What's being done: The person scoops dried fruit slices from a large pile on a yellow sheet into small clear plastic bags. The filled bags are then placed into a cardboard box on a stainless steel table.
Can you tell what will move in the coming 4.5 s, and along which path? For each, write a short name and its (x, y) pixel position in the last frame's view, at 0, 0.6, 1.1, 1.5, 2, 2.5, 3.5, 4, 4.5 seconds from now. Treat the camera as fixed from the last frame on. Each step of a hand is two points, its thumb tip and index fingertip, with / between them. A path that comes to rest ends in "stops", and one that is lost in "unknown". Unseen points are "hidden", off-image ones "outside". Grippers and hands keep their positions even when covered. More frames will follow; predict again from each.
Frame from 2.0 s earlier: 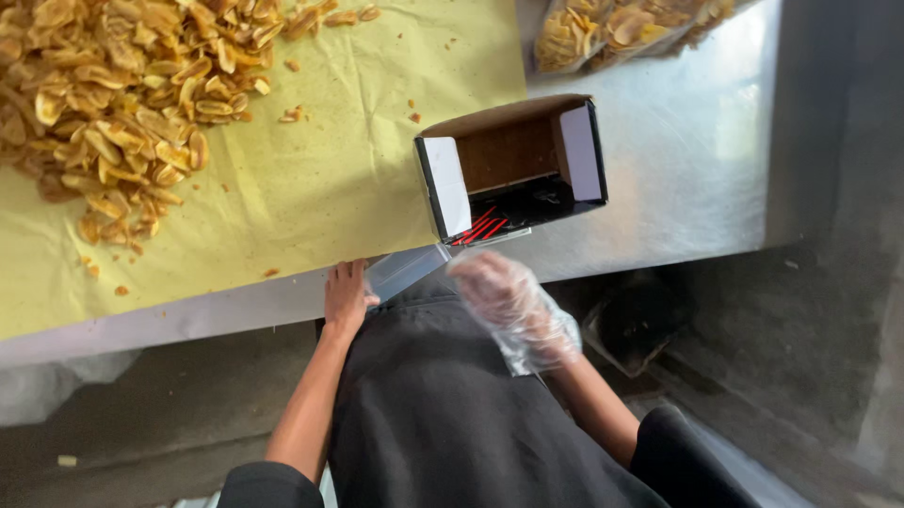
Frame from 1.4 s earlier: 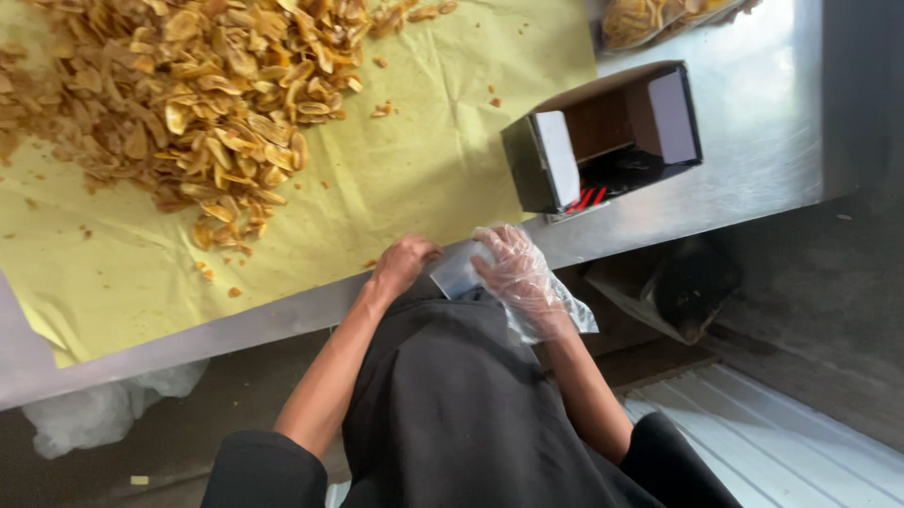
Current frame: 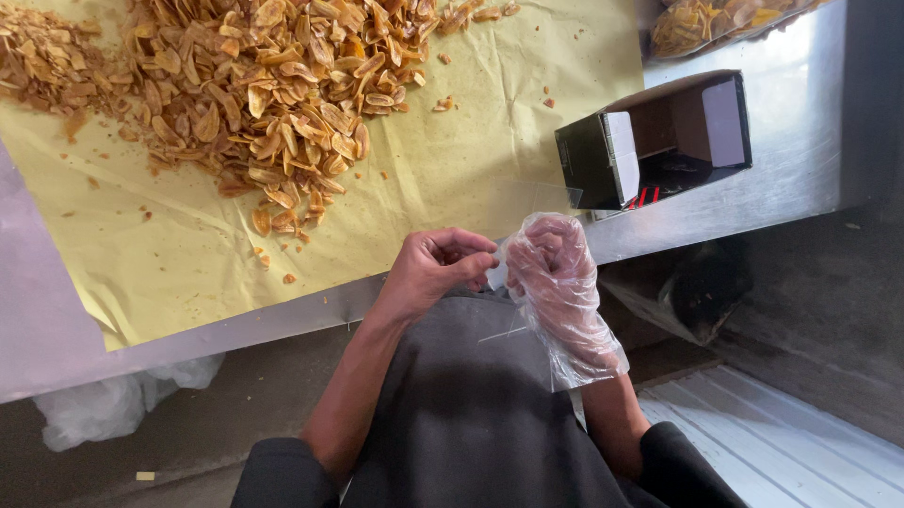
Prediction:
small clear plastic bag: (503, 275) (497, 252) (476, 266) (485, 265) (506, 267) (566, 300) (590, 298) (492, 270) (389, 218)
left hand: (485, 261)/(492, 249) (483, 266)/(468, 268) (467, 258)/(463, 254) (488, 266)/(474, 246) (487, 262)/(489, 256) (540, 312)/(550, 268) (603, 362)/(617, 363) (541, 353)/(547, 357) (388, 312)/(389, 305)
right hand: (512, 250)/(528, 233) (499, 245)/(562, 205) (509, 236)/(493, 236) (494, 249)/(491, 239) (521, 273)/(517, 265) (570, 325)/(568, 308) (610, 306)/(588, 248) (485, 255)/(468, 254) (392, 167)/(381, 138)

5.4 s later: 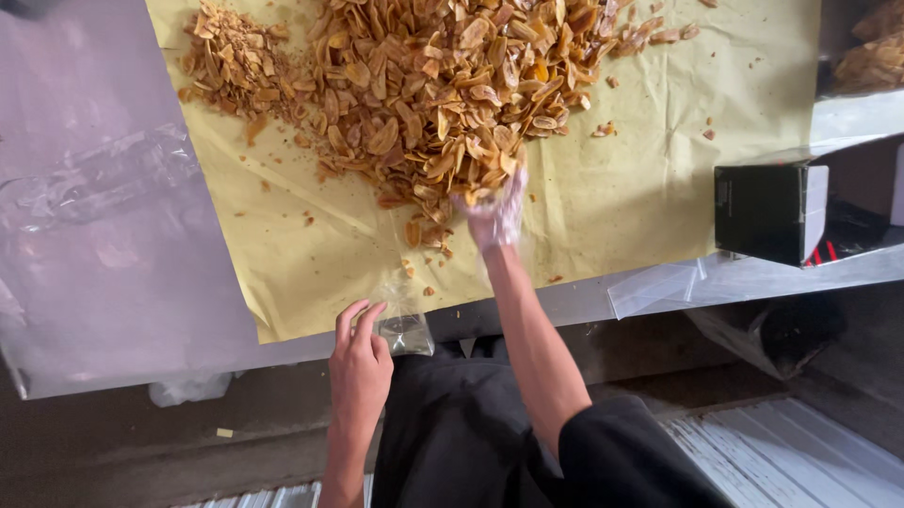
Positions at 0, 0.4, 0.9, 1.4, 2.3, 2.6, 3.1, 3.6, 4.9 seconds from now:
small clear plastic bag: (404, 322) (409, 272) (454, 220) (452, 222) (438, 211) (438, 203) (441, 203) (423, 215) (493, 237)
handful of dried fruit slices: (483, 176) (480, 154) (529, 160) (482, 179) hidden hidden hidden hidden hidden
handful of dried fruit slices: hidden hidden hidden hidden hidden (552, 117) (540, 131) (433, 203) hidden
left hand: (372, 334)/(381, 304) (386, 301)/(393, 266) (446, 237)/(441, 188) (452, 227)/(438, 184) (430, 224)/(417, 178) (426, 228)/(417, 178) (433, 222)/(423, 171) (423, 226)/(403, 178) (460, 276)/(464, 228)
right hand: (471, 180)/(512, 168) (500, 136)/(513, 144) (544, 145)/(568, 132) (456, 196)/(484, 175) (564, 153)/(569, 136) (554, 112)/(578, 115) (539, 123)/(566, 107) (414, 221)/(425, 203) (531, 249)/(535, 226)

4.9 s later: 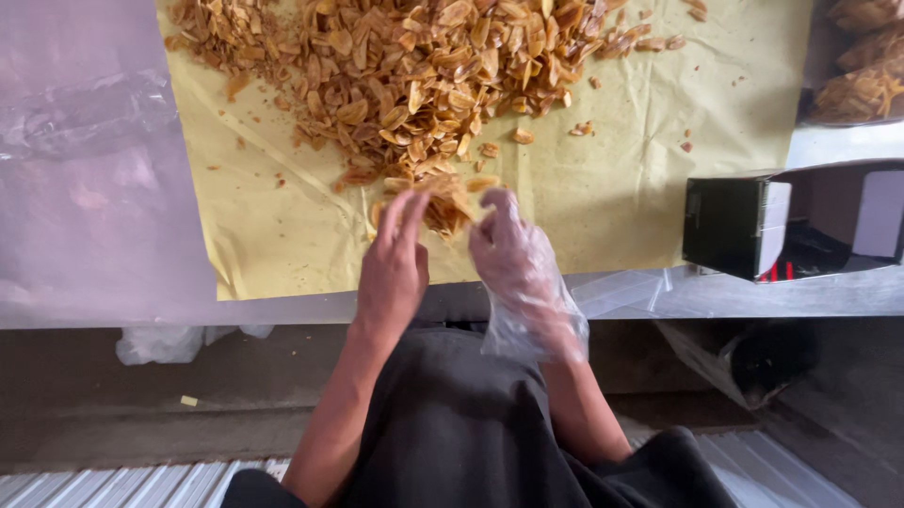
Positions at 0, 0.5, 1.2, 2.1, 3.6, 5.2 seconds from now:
small clear plastic bag: (445, 212) (553, 266) (542, 271) (491, 272) (568, 251) (802, 212)
left hand: (411, 249)/(418, 200) (530, 306)/(540, 259) (523, 295)/(529, 258) (474, 290)/(470, 252) (574, 287)/(572, 235) (482, 337)/(473, 317)
right hand: (480, 228)/(486, 204) (605, 297)/(614, 266) (587, 273)/(589, 241) (435, 207)/(422, 181) (592, 280)/(606, 248) (623, 283)/(605, 278)

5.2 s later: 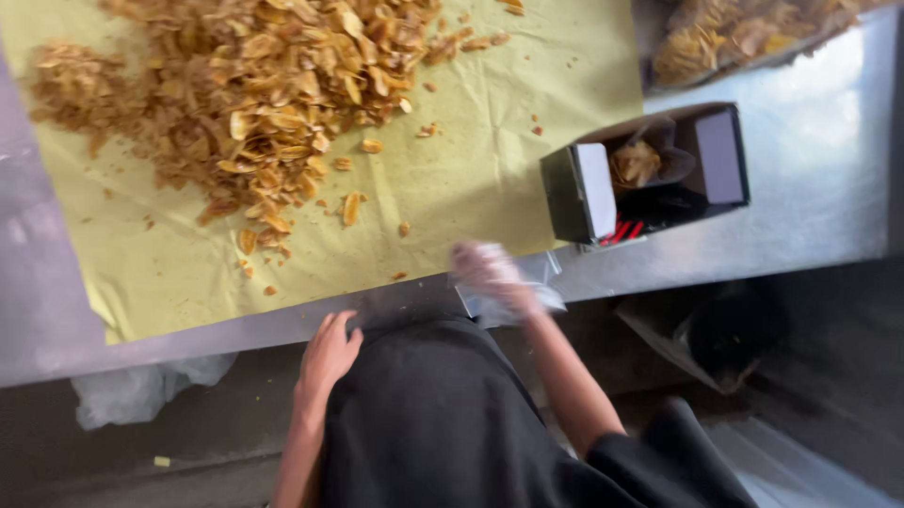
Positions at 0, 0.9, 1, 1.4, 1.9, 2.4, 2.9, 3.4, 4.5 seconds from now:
a few dried fruit slices: hidden hidden hidden (320, 184) (324, 188) (506, 130) hidden hidden hidden
left hand: (357, 329)/(351, 313) (318, 360)/(323, 348) (307, 352)/(313, 338) (298, 379)/(303, 366) (300, 372)/(303, 365) (304, 363)/(307, 360) (315, 352)/(315, 353) stops
right hand: (468, 255)/(453, 253) (363, 220)/(378, 192) (357, 210)/(368, 178) (317, 201)/(311, 164) (311, 190)/(318, 184) (505, 147)/(513, 132) (619, 157)/(624, 151) (620, 152)/(619, 147) (635, 142)/(641, 142)

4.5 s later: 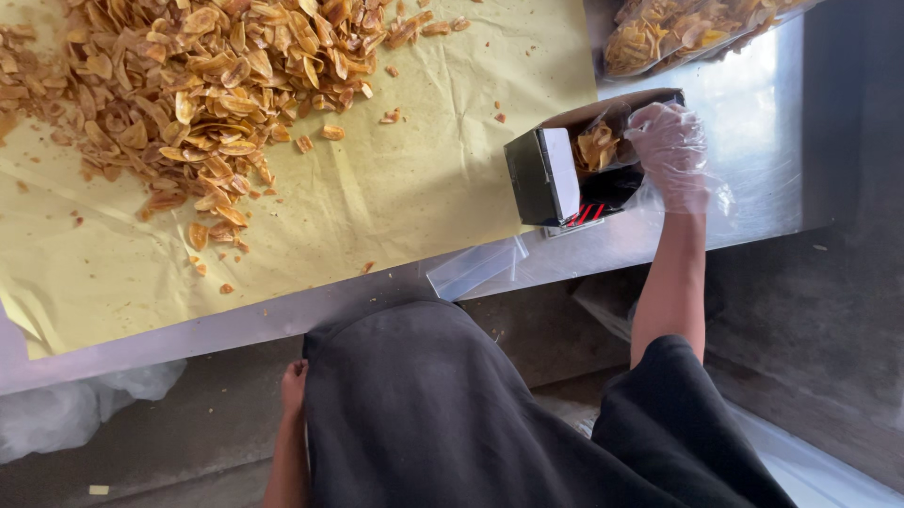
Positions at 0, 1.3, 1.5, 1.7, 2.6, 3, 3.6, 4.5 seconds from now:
left hand: (311, 353)/(310, 354) (310, 353)/(312, 354) (310, 352)/(311, 352) (311, 350)/(312, 350) (312, 352)/(313, 353) (313, 354)/(312, 356) (332, 349)/(335, 350) (333, 369)/(339, 364)
right hand: (630, 127)/(636, 127) (628, 137)/(626, 130) (629, 103)/(629, 82) (626, 86)/(622, 76) (604, 148)/(603, 131) (620, 128)/(623, 123) (426, 279)/(426, 269) (357, 334)/(358, 323)

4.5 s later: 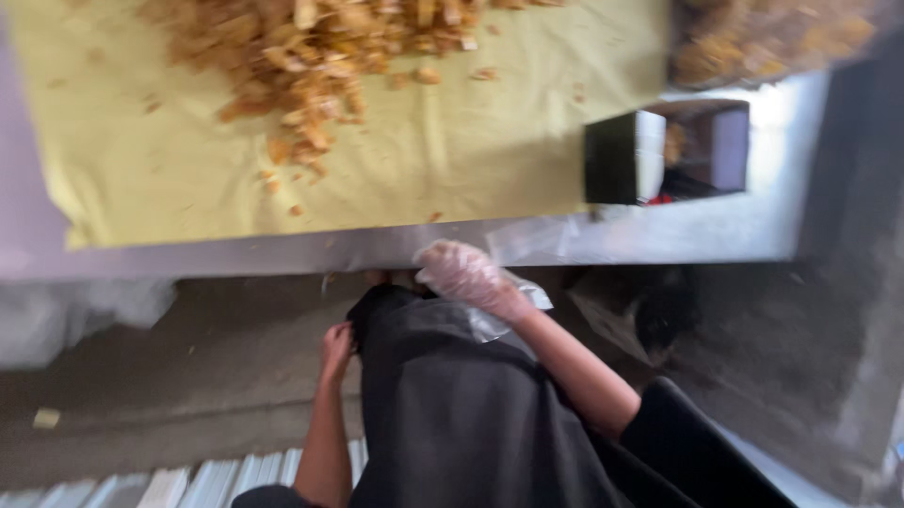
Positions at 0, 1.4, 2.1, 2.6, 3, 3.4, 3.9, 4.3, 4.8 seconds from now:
small clear plastic bag: (675, 141) (675, 141) (675, 141) (675, 141) (757, 117) (864, 72) outside outside outside
left hand: (349, 319)/(353, 315) (328, 303)/(332, 297) (451, 306)/(450, 303) (462, 330)/(460, 327) (462, 350)/(460, 349) (460, 351)/(459, 350) (460, 335)/(458, 334) (425, 307)/(418, 308) (484, 253)/(474, 215)
right hand: (424, 274)/(424, 263) (740, 133)/(741, 134) (754, 165)/(758, 150) (692, 170)/(695, 146) (821, 113)/(815, 118) outside outside outside (709, 187)/(717, 174)

